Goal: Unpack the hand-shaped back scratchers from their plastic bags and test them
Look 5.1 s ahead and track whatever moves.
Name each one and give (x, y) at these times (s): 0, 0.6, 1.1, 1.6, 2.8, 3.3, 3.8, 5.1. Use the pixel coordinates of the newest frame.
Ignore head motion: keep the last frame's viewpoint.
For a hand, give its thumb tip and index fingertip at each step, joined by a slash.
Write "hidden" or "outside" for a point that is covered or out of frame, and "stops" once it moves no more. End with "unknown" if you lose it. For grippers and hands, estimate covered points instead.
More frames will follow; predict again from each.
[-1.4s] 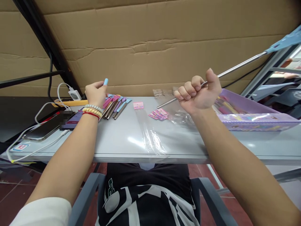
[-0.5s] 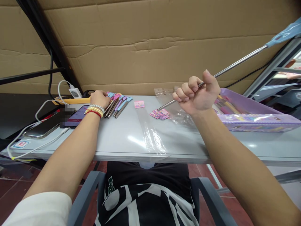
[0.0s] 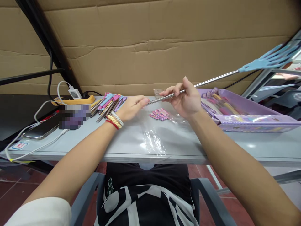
blue telescopic back scratcher: (221, 77) (173, 95) (170, 95) (162, 102) (157, 99) (125, 99) (120, 103) (118, 104)
left hand: (148, 99)/(148, 105) (143, 101)/(132, 108) (138, 102)/(128, 106) (151, 103)/(141, 112) (150, 104)/(150, 104) (123, 102)/(121, 103) (124, 104)/(118, 105) (137, 108)/(136, 104)
right hand: (189, 68)/(179, 97) (234, 60)/(208, 74) (210, 71)/(205, 86) (187, 74)/(182, 92) (170, 77)/(173, 96) (173, 76)/(170, 92) (158, 92)/(163, 103) (155, 99)/(167, 109)

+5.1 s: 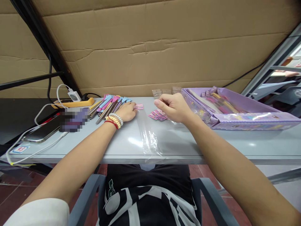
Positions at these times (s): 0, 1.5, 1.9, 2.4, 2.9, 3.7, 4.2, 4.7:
clear plastic bag: (148, 133) (129, 168) (144, 169) (125, 168) (124, 159) (125, 161) (127, 163) (132, 165)
small pink label card: (139, 107) (148, 113) (148, 112) (149, 114) (151, 110) (158, 107) (158, 114) hidden
left hand: (136, 109)/(135, 105) (149, 105)/(148, 106) (152, 106)/(149, 98) (151, 107)/(150, 99) (150, 114)/(150, 108) (145, 117)/(147, 110) (148, 117)/(149, 111) (151, 115)/(146, 115)
right hand: (153, 100)/(165, 109) (157, 110)/(152, 111) (152, 109)/(153, 109) (152, 111)/(156, 115) (157, 109)/(159, 112) (164, 108)/(166, 111) (151, 104)/(153, 104) (151, 111)/(149, 98)

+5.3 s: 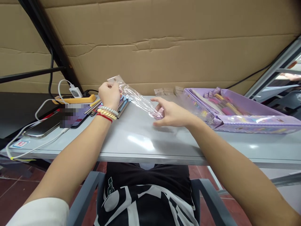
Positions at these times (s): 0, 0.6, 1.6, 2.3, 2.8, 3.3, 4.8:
clear plastic bag: (135, 99) (189, 101) (191, 105) (190, 105) (190, 105) (190, 105) hidden
left hand: (122, 81)/(121, 85) (130, 87)/(127, 88) (139, 102)/(138, 102) (145, 110)/(143, 110) (146, 110)/(143, 110) (146, 110)/(144, 110) (130, 84)/(135, 92)
right hand: (153, 125)/(150, 100) (192, 102)/(192, 94) (192, 96)/(197, 98) (224, 95)/(229, 97) unknown

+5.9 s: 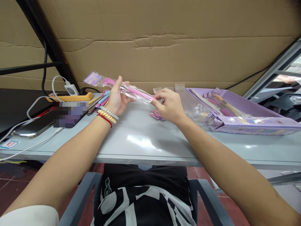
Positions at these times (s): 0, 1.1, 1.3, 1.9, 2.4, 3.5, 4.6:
pink telescopic back scratcher: (129, 90) (211, 70) (202, 50) (158, 84) (153, 86) (165, 89) (180, 76)
pink handle grip: (143, 96) (230, 71) (216, 60) (151, 101) (144, 97) (153, 97) (148, 100)
clear plastic bag with pink label: (120, 87) (143, 115) (140, 137) (143, 144) stops
left hand: (120, 72)/(129, 84) (121, 89)/(118, 90) (133, 98)/(128, 97) (150, 96)/(148, 105) (153, 97)/(146, 106) (160, 96)/(147, 107) (151, 99)/(145, 107)
right hand: (150, 100)/(151, 103) (243, 63)/(243, 74) (226, 66)/(226, 69) (141, 111)/(146, 107) (145, 101)/(152, 105) (160, 83)/(165, 89) (163, 73)/(164, 83)

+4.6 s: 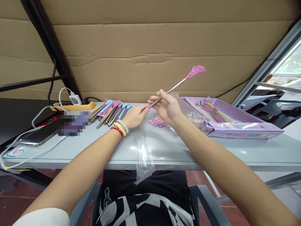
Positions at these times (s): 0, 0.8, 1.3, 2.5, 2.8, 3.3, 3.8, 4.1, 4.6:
pink telescopic back scratcher: (173, 89) (183, 89) (185, 88) (194, 87) (198, 91) (213, 86) (220, 72) (219, 71) (213, 69)
pink handle grip: (147, 109) (149, 116) (151, 118) (152, 117) (150, 116) (150, 115) (116, 99) (105, 93) (105, 100)
left hand: (150, 108)/(145, 115) (161, 120)/(155, 118) (165, 124)/(155, 122) (166, 124)/(152, 120) (163, 122)/(146, 122) (163, 118)/(144, 118) (118, 100)/(119, 103) (107, 93)/(105, 95) (107, 101)/(104, 102)
right hand: (159, 87)/(160, 94) (152, 97)/(166, 107) (152, 99)/(168, 106) (156, 99)/(168, 106) (161, 97)/(171, 106) (187, 81)/(192, 96) (184, 86)/(193, 96) (181, 87)/(190, 97) (174, 90)/(186, 98)

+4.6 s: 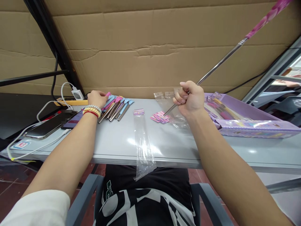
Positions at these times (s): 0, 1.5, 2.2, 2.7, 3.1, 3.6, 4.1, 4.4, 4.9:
pink telescopic back scratcher: (225, 58) (207, 61) (203, 63) (211, 75) (176, 95) (170, 97) (161, 102) (156, 102) (139, 89)
pink handle grip: (106, 95) (105, 99) (105, 102) hidden hidden hidden hidden hidden hidden
left hand: (108, 96)/(106, 97) (106, 104)/(106, 104) (106, 101)/(106, 101) (150, 102)/(148, 107) (147, 103)/(135, 109) (145, 104)/(132, 109) (151, 105)/(138, 112) (149, 104)/(142, 114) (137, 94)/(137, 95)
right hand: (179, 83)/(192, 93) (180, 71)/(178, 95) (177, 73)/(176, 96) (176, 74)/(169, 98) (228, 66)/(207, 77) (218, 71)/(204, 82) (186, 75)/(180, 87) (165, 89)/(169, 90) (165, 82)/(167, 87)

